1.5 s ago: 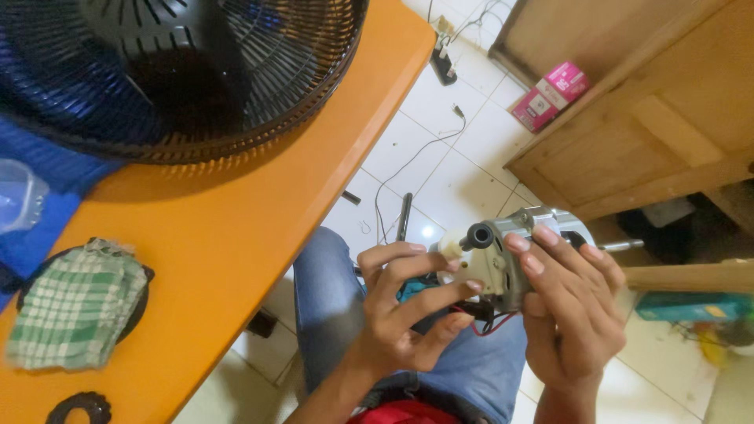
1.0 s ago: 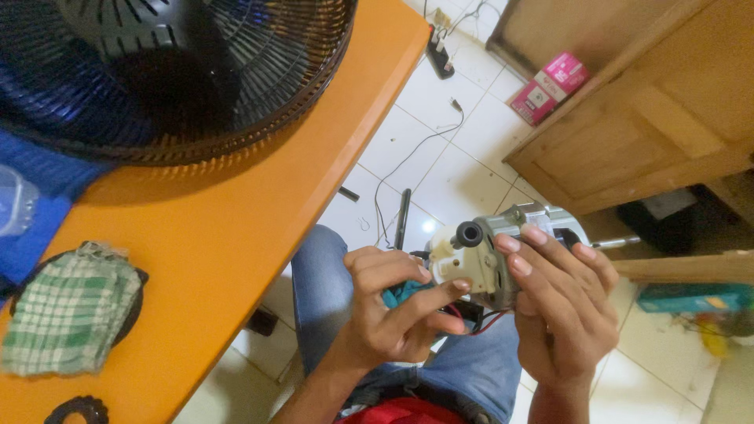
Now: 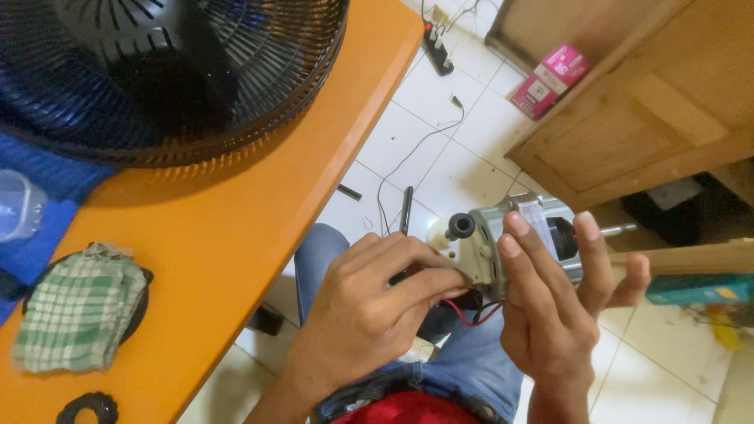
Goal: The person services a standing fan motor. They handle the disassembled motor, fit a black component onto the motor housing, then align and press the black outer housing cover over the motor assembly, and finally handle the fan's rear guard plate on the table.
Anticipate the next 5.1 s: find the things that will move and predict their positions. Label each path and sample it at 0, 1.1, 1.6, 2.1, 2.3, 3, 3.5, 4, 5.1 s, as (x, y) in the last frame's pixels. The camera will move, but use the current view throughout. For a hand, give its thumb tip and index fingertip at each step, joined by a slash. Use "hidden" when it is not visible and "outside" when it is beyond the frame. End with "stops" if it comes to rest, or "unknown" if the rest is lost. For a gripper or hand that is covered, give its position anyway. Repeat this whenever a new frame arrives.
silver fan motor: (516, 247) (516, 245) (521, 244) (522, 244) (525, 243) (527, 245) (529, 248) stops
left hand: (447, 298)/(458, 278) (444, 296)/(452, 276) (442, 275)/(469, 286) (450, 269)/(457, 283) (441, 287)/(475, 284) (464, 300)/(476, 283) (475, 304)/(487, 284) (474, 298)/(482, 278) (474, 303)/(466, 277)
right hand: (521, 266)/(503, 235) (518, 263)/(501, 239) (520, 267)/(506, 238) (519, 274)/(519, 241) (523, 269)/(540, 231) (531, 280)/(535, 241) (532, 286)/(546, 244) (532, 295)/(599, 244) (540, 294)/(600, 241)

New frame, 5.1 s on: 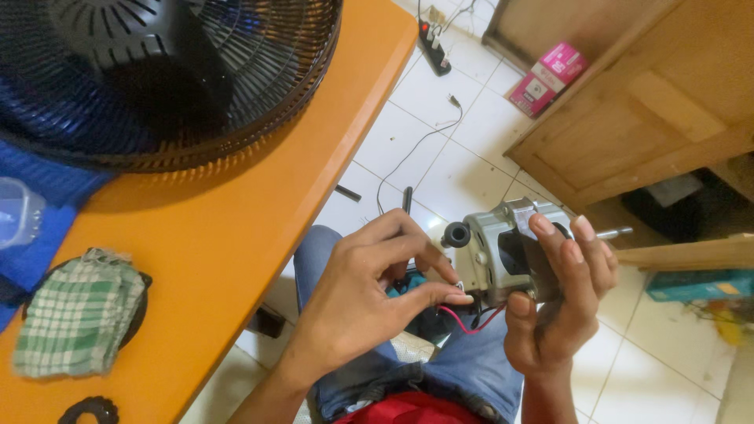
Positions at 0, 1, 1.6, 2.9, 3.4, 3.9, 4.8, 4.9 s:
left hand: (455, 301)/(447, 276) (451, 294)/(469, 273) (457, 305)/(454, 276) (465, 302)/(474, 277) (466, 309)/(461, 275) (473, 309)/(451, 276) (470, 297)/(466, 276) (471, 297)/(465, 277)
right hand: (517, 291)/(571, 239) (515, 294)/(561, 241) (516, 296)/(561, 242) (521, 297)/(561, 249) (527, 295)/(535, 251) (527, 296)/(531, 249) (530, 297)/(539, 249) (530, 295)/(539, 247)

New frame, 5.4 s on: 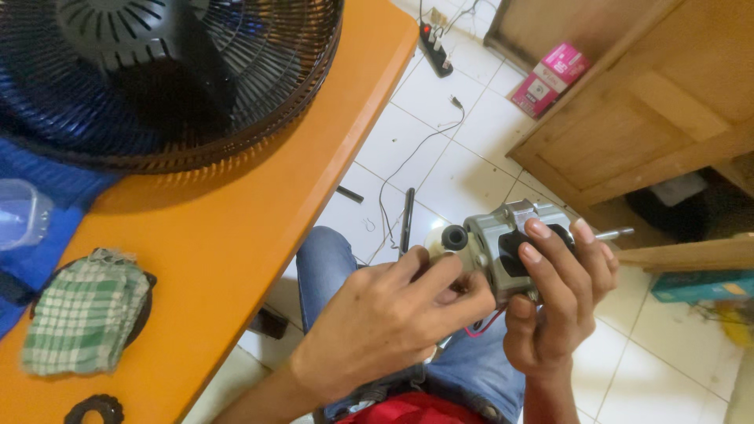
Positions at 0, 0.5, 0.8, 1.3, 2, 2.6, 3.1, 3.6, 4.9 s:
silver fan motor: (511, 251) (511, 257) (513, 255) (512, 251) (515, 252) (514, 257) (506, 248) (515, 255) (501, 201)
black capacitor with wires: hidden hidden hidden (461, 308) hidden hidden hidden (469, 344) (516, 299)
left hand: (450, 294)/(471, 282) (435, 320)/(459, 291) (458, 308)/(461, 289) (414, 302)/(457, 288) (432, 303)/(464, 291) (461, 307)/(449, 295) (474, 299)/(451, 304) (435, 278)/(425, 280) (463, 237)/(453, 236)
right hand: (523, 299)/(530, 250) (520, 306)/(524, 259) (522, 303)/(526, 256) (520, 298)/(528, 252) (462, 332)/(492, 296) (453, 311)/(478, 301) (468, 294)/(481, 300) (494, 323)/(493, 336) (542, 312)/(511, 271)

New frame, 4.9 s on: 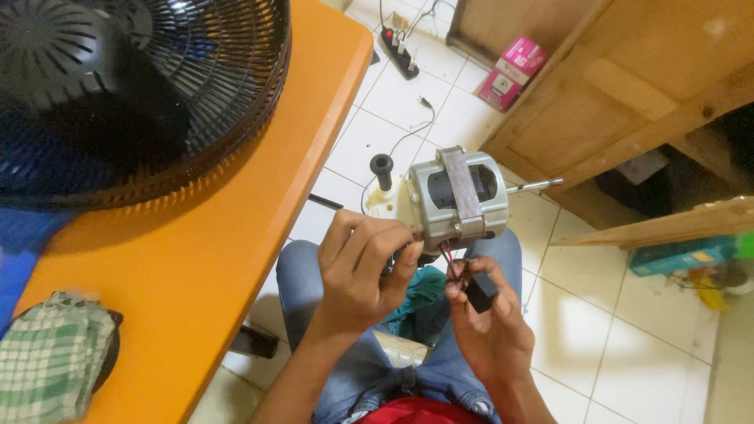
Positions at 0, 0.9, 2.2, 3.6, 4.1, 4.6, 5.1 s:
black capacitor with wires: (479, 291) (447, 272) (488, 261) (491, 257) (513, 287) (516, 221) (498, 173)
left hand: (418, 236)/(407, 237) (402, 240)/(398, 241) (407, 247)/(401, 247) (406, 249)/(401, 248) (404, 246)/(402, 249) (408, 246)/(406, 245) (413, 248)/(409, 248)
right hand: (506, 300)/(476, 265) (444, 276)/(463, 260) (487, 267)/(485, 250) (489, 263)/(487, 248) (520, 284)/(544, 279) (535, 208)/(553, 198) (500, 179)/(522, 149)

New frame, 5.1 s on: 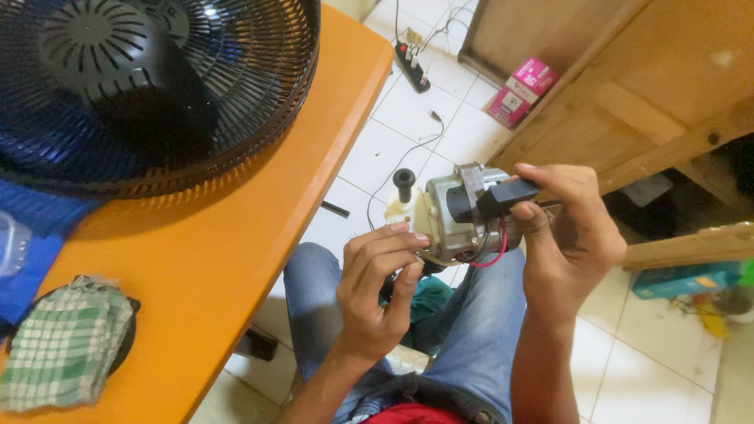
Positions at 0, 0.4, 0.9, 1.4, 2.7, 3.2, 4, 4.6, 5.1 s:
silver fan motor: (464, 214) (463, 215) (462, 214) (461, 213) (484, 236) (491, 250) stops
black capacitor with wires: (508, 196) (486, 189) (503, 191) (472, 206) (422, 275) (438, 291) (435, 278) (426, 271) (429, 275)
left hand: (418, 260)/(415, 260) (418, 260)/(415, 260) (418, 261)/(414, 261) (396, 249)/(398, 246) (382, 240)/(387, 241) (405, 277)/(403, 273) (416, 266)/(408, 257) (392, 238)/(397, 231) (397, 238)/(405, 235)
right hand: (508, 200)/(531, 173) (482, 194)/(507, 165) (498, 196)/(524, 169) (474, 213)/(493, 177) (443, 276)/(450, 273) (478, 294)/(459, 295) (447, 283)/(440, 288) (452, 298)/(428, 295) (458, 301)/(442, 295)

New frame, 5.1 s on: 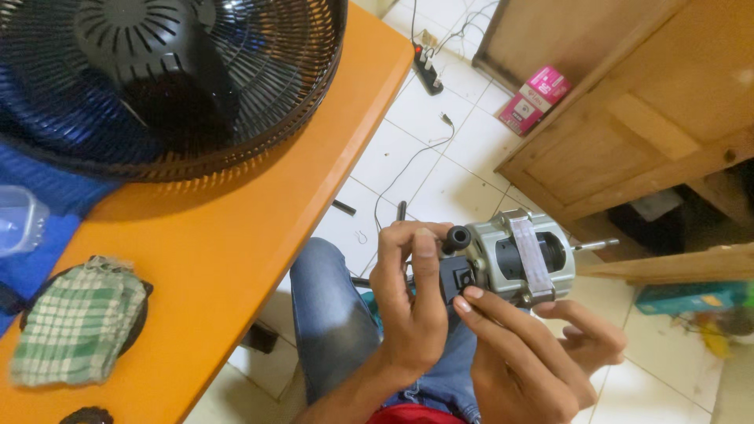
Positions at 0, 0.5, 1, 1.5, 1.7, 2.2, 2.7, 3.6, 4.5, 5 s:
black capacitor with wires: (456, 278) (457, 278) (453, 272) (452, 272) (456, 287) (454, 274) (460, 287) (427, 340) (453, 325) (460, 327)
left hand: (425, 239)/(433, 236) (424, 230)/(430, 231) (419, 225)/(428, 227) (421, 225)/(432, 231) (423, 231)/(429, 231) (422, 228)/(433, 233) (418, 206)/(430, 216) (460, 190)/(494, 200) (464, 192)/(479, 219) (464, 202)/(494, 219)
right hand: (484, 306)/(469, 300) (486, 305)/(469, 299) (475, 293)/(459, 295) (476, 297)/(458, 296) (486, 293)/(469, 292) (488, 265)/(474, 246) (466, 296)/(483, 280) (433, 355)/(450, 354) (479, 333)/(485, 331) (478, 335)/(493, 323)

